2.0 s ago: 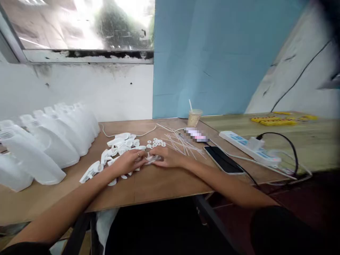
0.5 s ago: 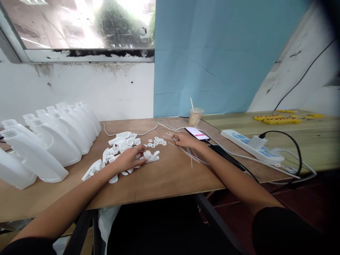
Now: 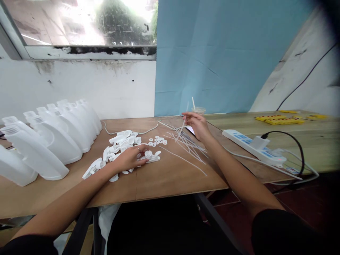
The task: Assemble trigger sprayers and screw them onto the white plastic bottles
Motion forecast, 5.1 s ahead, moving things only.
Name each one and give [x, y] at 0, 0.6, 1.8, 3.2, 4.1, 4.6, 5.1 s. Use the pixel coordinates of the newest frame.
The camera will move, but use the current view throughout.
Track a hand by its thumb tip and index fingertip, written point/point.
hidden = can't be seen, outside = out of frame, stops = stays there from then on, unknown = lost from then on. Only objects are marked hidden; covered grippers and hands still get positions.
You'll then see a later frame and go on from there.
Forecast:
white trigger sprayer head: [152, 156] [152, 156] [153, 157] [151, 156] [151, 147] [169, 124] [179, 113]
thin translucent dip tube: [183, 124] [167, 120] [153, 123] [153, 119] [132, 128] [133, 115] [143, 117]
left hand: [148, 160]/[148, 151] [149, 159]/[151, 154] [149, 160]/[150, 157] [149, 159]/[145, 160] [149, 152]/[147, 150] unknown
right hand: [187, 119]/[183, 115] [156, 137]/[154, 141] [149, 148]/[150, 151] [148, 148]/[152, 151] [152, 155]/[153, 147] [169, 129]/[170, 124] [181, 116]/[182, 115]

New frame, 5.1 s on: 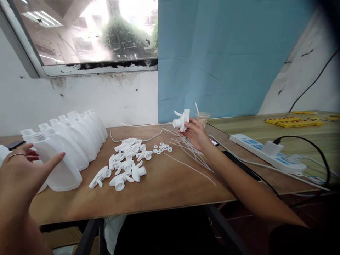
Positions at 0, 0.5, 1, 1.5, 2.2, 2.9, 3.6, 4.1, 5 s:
white trigger sprayer head: [182, 120] [189, 117] [196, 115] [182, 121] [158, 115] [149, 115] [150, 113] [152, 115] [152, 116]
thin translucent dip tube: [147, 125] [158, 131] [162, 132] [160, 136] hidden hidden hidden hidden hidden
white plastic bottle: [58, 164] [101, 153] [97, 154] [113, 155] [166, 150] [156, 149] [154, 149] [155, 150] [156, 152]
left hand: [66, 151]/[40, 143] [120, 154]/[121, 139] [119, 153]/[121, 139] [133, 157]/[138, 142] [176, 142]/[163, 129] [143, 123]/[149, 111] [146, 115]/[149, 108] [147, 114]/[152, 109] [149, 117]/[153, 111]
right hand: [184, 123]/[185, 122] [192, 119]/[192, 118] [202, 116]/[202, 115] [187, 124]/[186, 120] [163, 114]/[162, 115] [154, 112]/[151, 115] [155, 117]/[150, 121] [150, 122]/[152, 117] [151, 124]/[152, 114]

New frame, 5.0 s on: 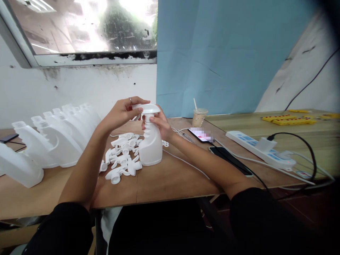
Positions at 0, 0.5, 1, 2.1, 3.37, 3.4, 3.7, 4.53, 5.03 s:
white trigger sprayer head: [149, 110] [149, 110] [149, 110] [148, 110] [132, 96] [133, 97] [141, 94] [152, 99] [151, 99]
white plastic bottle: [151, 146] [151, 145] [151, 145] [151, 146] [143, 125] [143, 125] [148, 116] [152, 114] [151, 115]
left hand: [145, 111]/[150, 105] [144, 111]/[149, 105] [144, 110]/[149, 104] [130, 110]/[133, 104] [133, 100]/[132, 95] [134, 100]/[133, 95] [127, 96]/[126, 85] unknown
right hand: [147, 118]/[148, 108] [147, 117]/[147, 112] [151, 116]/[147, 117] [142, 127]/[141, 123] [141, 129]/[146, 120] [141, 127]/[145, 119] [145, 115]/[149, 111] [149, 116]/[154, 111] [151, 120]/[153, 116]

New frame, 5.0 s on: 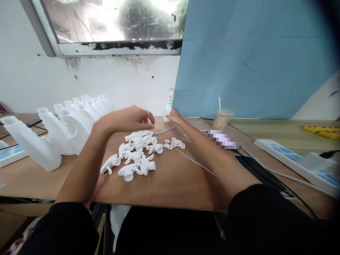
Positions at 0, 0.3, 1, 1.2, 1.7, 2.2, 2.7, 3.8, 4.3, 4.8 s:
white trigger sprayer head: [147, 166] [153, 164] [167, 158] [169, 160] [169, 159] [169, 161] [169, 161] [171, 160] [172, 160] [174, 163]
thin translucent dip tube: [198, 163] [198, 163] [198, 163] hidden hidden hidden hidden [208, 164] [209, 156] [215, 119]
small white ring gasket: hidden hidden [168, 145] [168, 151] [167, 155] hidden hidden hidden hidden hidden
left hand: [152, 129]/[152, 127] [152, 170]/[159, 167] [164, 164]/[167, 155] [165, 165]/[166, 151] [167, 164]/[166, 151] [166, 164]/[163, 160] [166, 164]/[164, 161] [165, 164]/[167, 158] [167, 164]/[169, 162] [167, 164]/[166, 163]
right hand: [167, 117]/[169, 113] [171, 141]/[171, 140] [172, 146]/[170, 144] [170, 157]/[168, 153] [168, 163]/[167, 156] [170, 164]/[168, 161] [171, 164]/[168, 161] [190, 157]/[182, 150] [185, 144]/[179, 138] [185, 133]/[184, 134]

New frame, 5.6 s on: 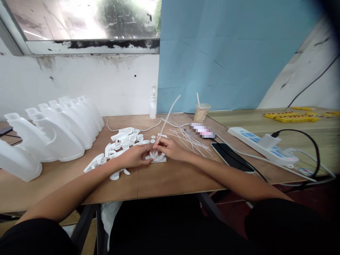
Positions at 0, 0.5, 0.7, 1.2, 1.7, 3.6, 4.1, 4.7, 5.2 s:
white trigger sprayer head: [157, 157] [157, 156] [157, 156] [157, 156] [158, 156] [176, 115] [181, 113] [188, 111] [197, 106]
thin translucent dip tube: [167, 118] [167, 118] [166, 117] [166, 117] [165, 117] [142, 114] [148, 120] [156, 123] [160, 117]
white plastic bottle: [19, 163] [19, 163] [19, 163] [19, 163] [19, 163] hidden [74, 140] [102, 146] [103, 147]
left hand: [152, 160]/[150, 157] [153, 160]/[154, 154] [153, 160]/[153, 155] [153, 160]/[157, 152] [154, 160]/[156, 154] unknown
right hand: [153, 148]/[156, 149] [153, 148]/[157, 149] [153, 148]/[157, 149] [153, 147]/[157, 149] [153, 148]/[158, 150] [176, 119]/[177, 114] [183, 115]/[184, 115] [190, 112]/[193, 111] [198, 106]/[202, 108]

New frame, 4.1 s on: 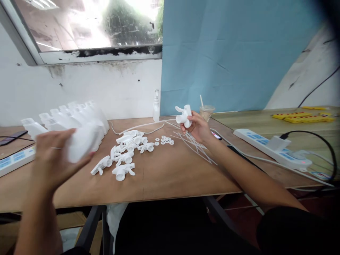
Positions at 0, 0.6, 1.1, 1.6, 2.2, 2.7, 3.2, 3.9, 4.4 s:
white trigger sprayer head: [184, 115] [192, 113] [200, 109] [172, 124] [191, 102] [183, 116] [184, 121] stops
thin translucent dip tube: [151, 123] [159, 125] [163, 120] [161, 137] hidden hidden hidden hidden hidden
white plastic bottle: [81, 142] [107, 149] [108, 149] [127, 153] [173, 144] [176, 161] [177, 168] stops
left hand: [91, 152]/[76, 131] [118, 153]/[114, 136] [120, 154]/[116, 136] [137, 159]/[137, 138] [178, 154]/[168, 132] [181, 157]/[163, 140] [182, 114]/[182, 115] stops
right hand: [187, 117]/[188, 117] [193, 114]/[196, 114] [202, 108]/[206, 110] [175, 132]/[174, 124] [190, 113]/[184, 112] [185, 130]/[178, 126] [185, 138]/[172, 131] [184, 139]/[173, 129] [180, 138]/[171, 132]

